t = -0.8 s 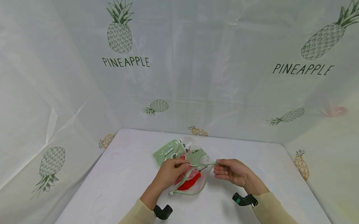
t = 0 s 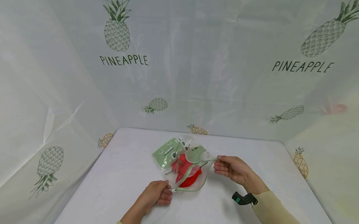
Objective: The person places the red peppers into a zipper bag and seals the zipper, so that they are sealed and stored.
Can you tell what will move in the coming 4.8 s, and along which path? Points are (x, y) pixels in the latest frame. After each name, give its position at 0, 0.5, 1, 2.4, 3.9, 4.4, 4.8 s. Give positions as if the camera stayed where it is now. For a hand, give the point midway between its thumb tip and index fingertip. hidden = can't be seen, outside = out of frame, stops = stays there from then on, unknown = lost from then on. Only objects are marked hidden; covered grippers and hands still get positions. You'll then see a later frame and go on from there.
left hand: (171, 189) (177, 194) (173, 178) (170, 185) (173, 187) stops
right hand: (219, 161) (220, 161) (230, 171) (228, 176) (217, 177) (200, 181) (186, 182)

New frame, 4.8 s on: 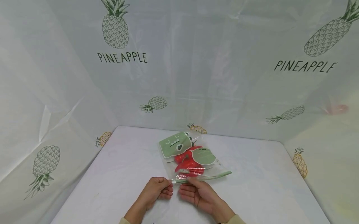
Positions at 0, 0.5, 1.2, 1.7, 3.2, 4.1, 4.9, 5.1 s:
left hand: (173, 187) (174, 189) (175, 190) (174, 188) (170, 183) (168, 182) (167, 181) unknown
right hand: (186, 182) (175, 186) (174, 188) (177, 186) (185, 183) (190, 182) (193, 182) (194, 181)

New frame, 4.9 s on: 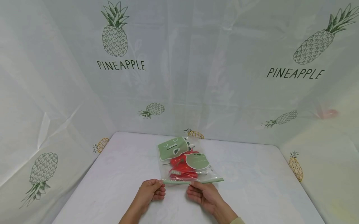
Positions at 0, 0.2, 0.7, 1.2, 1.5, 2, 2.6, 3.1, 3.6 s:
right hand: (191, 186) (192, 186) (197, 185) (201, 185) (203, 185) (205, 184) (213, 183) (223, 191) (220, 196)

